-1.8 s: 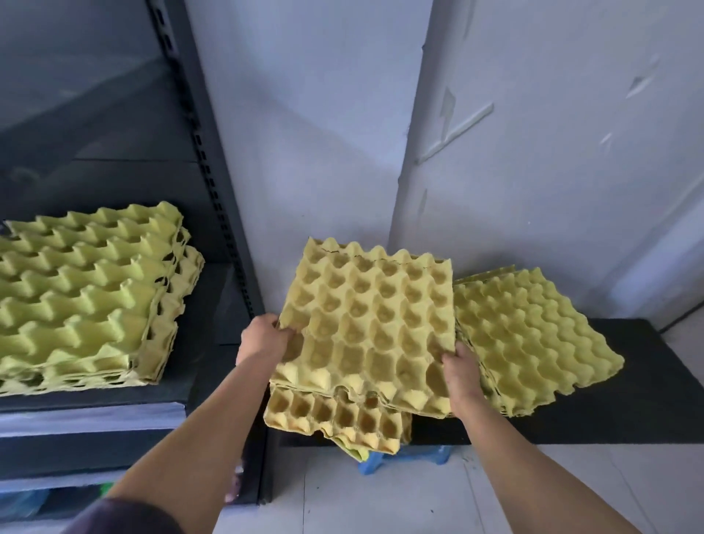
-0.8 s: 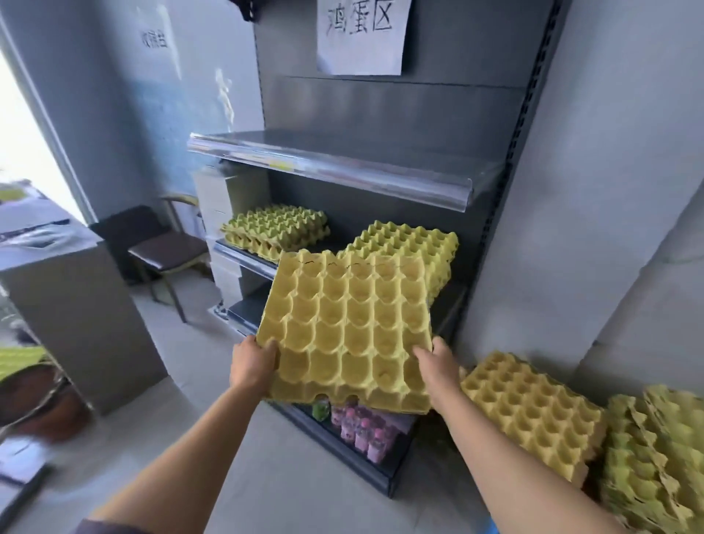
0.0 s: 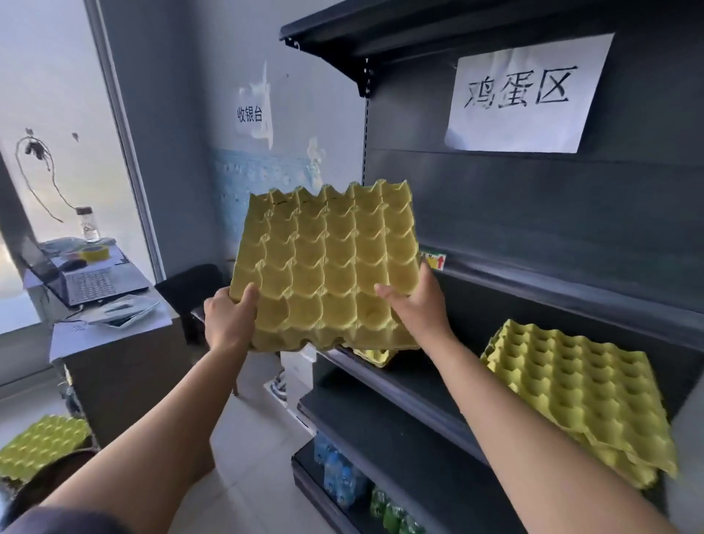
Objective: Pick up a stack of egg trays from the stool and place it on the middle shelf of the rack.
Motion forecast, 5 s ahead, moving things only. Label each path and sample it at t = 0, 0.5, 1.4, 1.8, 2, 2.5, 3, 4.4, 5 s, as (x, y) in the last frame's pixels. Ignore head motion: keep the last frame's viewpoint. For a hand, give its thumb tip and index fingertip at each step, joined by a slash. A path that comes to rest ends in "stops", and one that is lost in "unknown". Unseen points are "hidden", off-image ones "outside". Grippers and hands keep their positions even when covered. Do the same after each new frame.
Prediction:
yellow egg tray stack: (327, 268) (371, 194) (365, 209) (399, 209) stops
left hand: (253, 284)/(248, 298) (350, 196)/(343, 177) (358, 201)/(364, 190) (486, 229)/(487, 233) (615, 292)/(607, 299) outside outside outside outside
right hand: (373, 283)/(417, 254) (400, 195)/(431, 175) (399, 198)/(410, 206) (511, 233)/(522, 239) (661, 298)/(669, 310) outside outside outside outside

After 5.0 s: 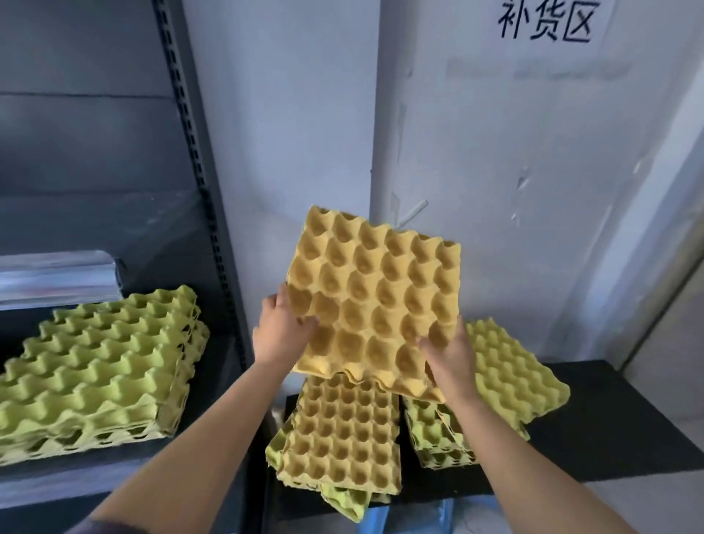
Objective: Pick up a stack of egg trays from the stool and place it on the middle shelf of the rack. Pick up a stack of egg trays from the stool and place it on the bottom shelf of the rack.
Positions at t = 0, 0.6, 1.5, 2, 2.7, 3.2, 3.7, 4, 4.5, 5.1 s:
orange egg tray stack: (374, 299) (259, 186) (92, 220) (59, 209) stops
orange egg tray stack: (343, 435) (343, 435) (343, 435) (343, 435) (343, 435) (344, 425) (341, 430) (339, 435) (340, 433) (341, 411)
left hand: (318, 310)/(282, 278) (200, 285)/(199, 258) outside (53, 188)/(67, 197) (318, 346)/(323, 346) (311, 434)/(299, 410) (311, 434)/(294, 434) (300, 433)/(286, 440) (302, 432)/(293, 443) (302, 406)/(292, 414)
right hand: (416, 334)/(461, 313) (316, 228)/(357, 214) (25, 196)/(54, 202) (90, 186)/(107, 186) (358, 350)/(353, 342) (382, 445)/(402, 438) (389, 457)/(392, 453) (389, 458)/(393, 454) (383, 456)/(394, 451) (382, 422)/(394, 415)

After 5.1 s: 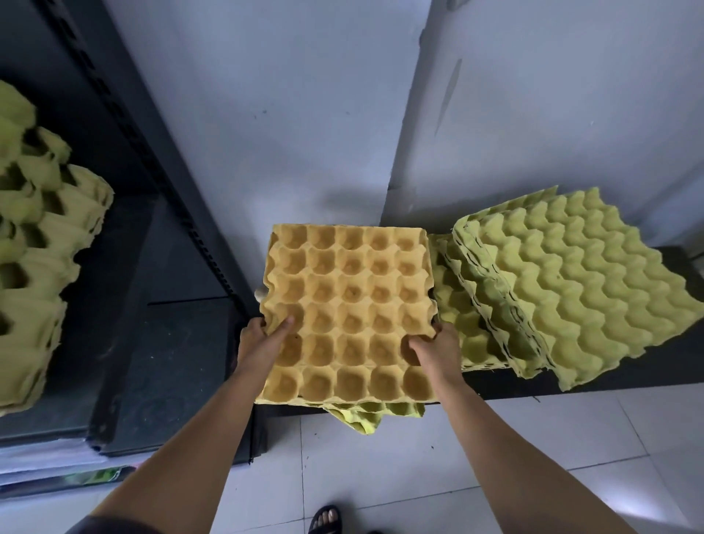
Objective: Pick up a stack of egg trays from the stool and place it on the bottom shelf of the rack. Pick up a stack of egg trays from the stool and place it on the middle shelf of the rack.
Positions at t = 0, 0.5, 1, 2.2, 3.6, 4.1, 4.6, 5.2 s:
orange egg tray stack: (349, 313) (355, 290) (289, 297) outside outside stops
yellow-green egg tray stack: (391, 410) (391, 410) (391, 410) (391, 410) (347, 336) (352, 326) (385, 286) hidden
left hand: (292, 315)/(277, 320) (274, 307)/(254, 310) outside outside (304, 359)/(284, 326) (289, 347)/(273, 335) (276, 305)/(263, 273) unknown
right hand: (410, 338)/(428, 328) (454, 334)/(461, 312) (484, 445)/(488, 368) outside (402, 359)/(426, 339) (407, 346)/(421, 338) (479, 327)/(495, 307) (701, 496)/outside

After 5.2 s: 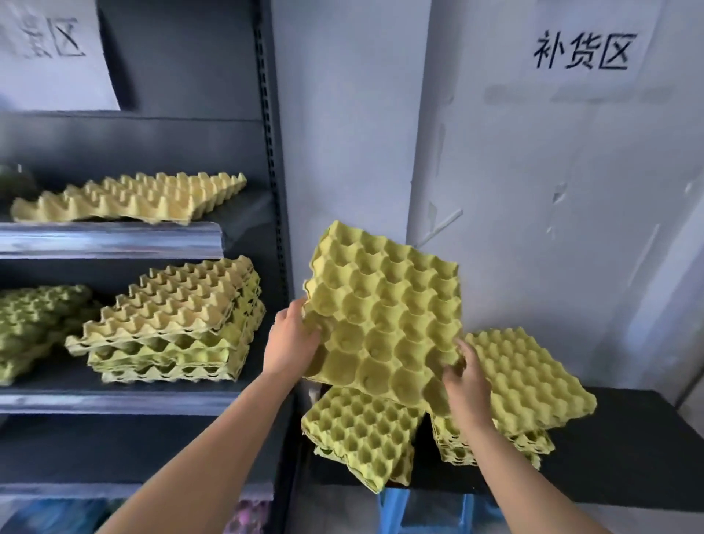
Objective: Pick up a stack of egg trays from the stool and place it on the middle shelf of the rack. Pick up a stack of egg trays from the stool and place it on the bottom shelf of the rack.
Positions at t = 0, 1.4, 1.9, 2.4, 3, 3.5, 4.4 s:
yellow-green egg tray stack: (383, 317) (52, 150) (40, 147) (203, 163) stops
yellow-green egg tray stack: (361, 433) (361, 433) (361, 433) (361, 433) (361, 433) (366, 409) (368, 415)
left hand: (318, 324)/(305, 293) (110, 185)/(114, 161) (129, 177)/(139, 173) (286, 217)/(295, 215) (347, 351)/(356, 343) (339, 397)/(337, 381) (330, 414)/(321, 417)
right hand: (443, 365)/(451, 339) (152, 162)/(172, 156) (146, 152)/(174, 152) (308, 217)/(310, 215) (394, 365)/(397, 359) (398, 429)/(399, 433) (408, 427)/(410, 432)

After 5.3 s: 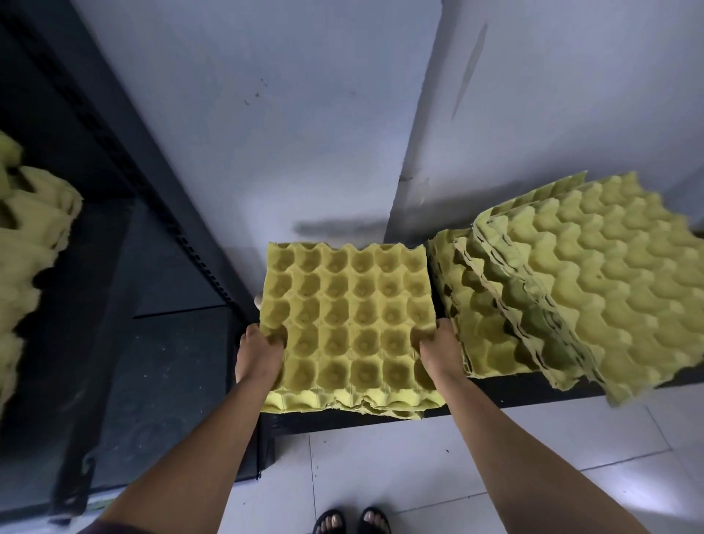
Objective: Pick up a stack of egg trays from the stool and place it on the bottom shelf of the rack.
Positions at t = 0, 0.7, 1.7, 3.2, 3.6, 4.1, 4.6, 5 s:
yellow-green egg tray stack: (350, 327) (425, 359) hidden hidden hidden hidden hidden hidden
left hand: (277, 333)/(267, 334) (425, 532)/(393, 367) unknown
right hand: (430, 340)/(431, 326) (588, 368)/(571, 313) unknown

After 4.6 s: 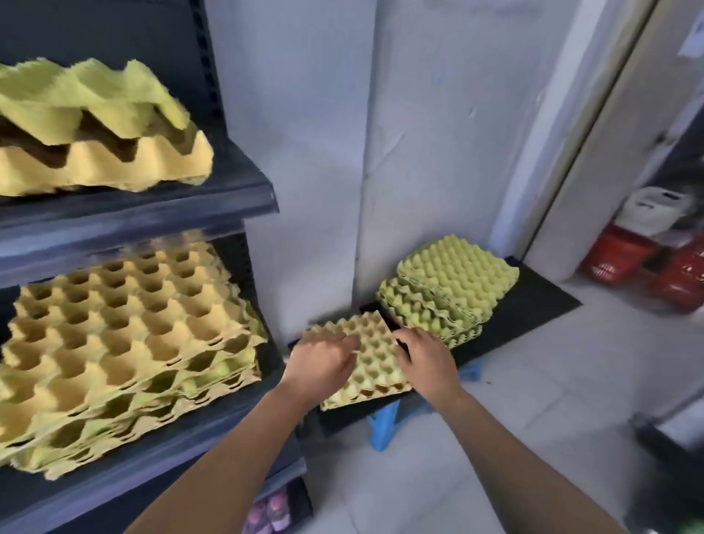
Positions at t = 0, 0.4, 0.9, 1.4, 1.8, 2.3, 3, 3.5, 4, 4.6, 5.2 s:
pale yellow egg tray stack: (357, 355) (357, 355) (362, 346) (362, 339) (381, 288) (409, 284) outside hidden outside outside outside
left hand: (350, 355)/(347, 358) (382, 322)/(385, 319) (344, 366)/(327, 350) (338, 359)/(314, 349) (350, 310)/(320, 295) (368, 313)/(329, 292) outside unknown
right hand: (399, 351)/(393, 339) (425, 329)/(421, 320) (401, 352)/(405, 340) (397, 338)/(400, 337) (425, 295)/(427, 293) (442, 295)/(457, 275) (286, 503)/(294, 393) outside outside outside outside

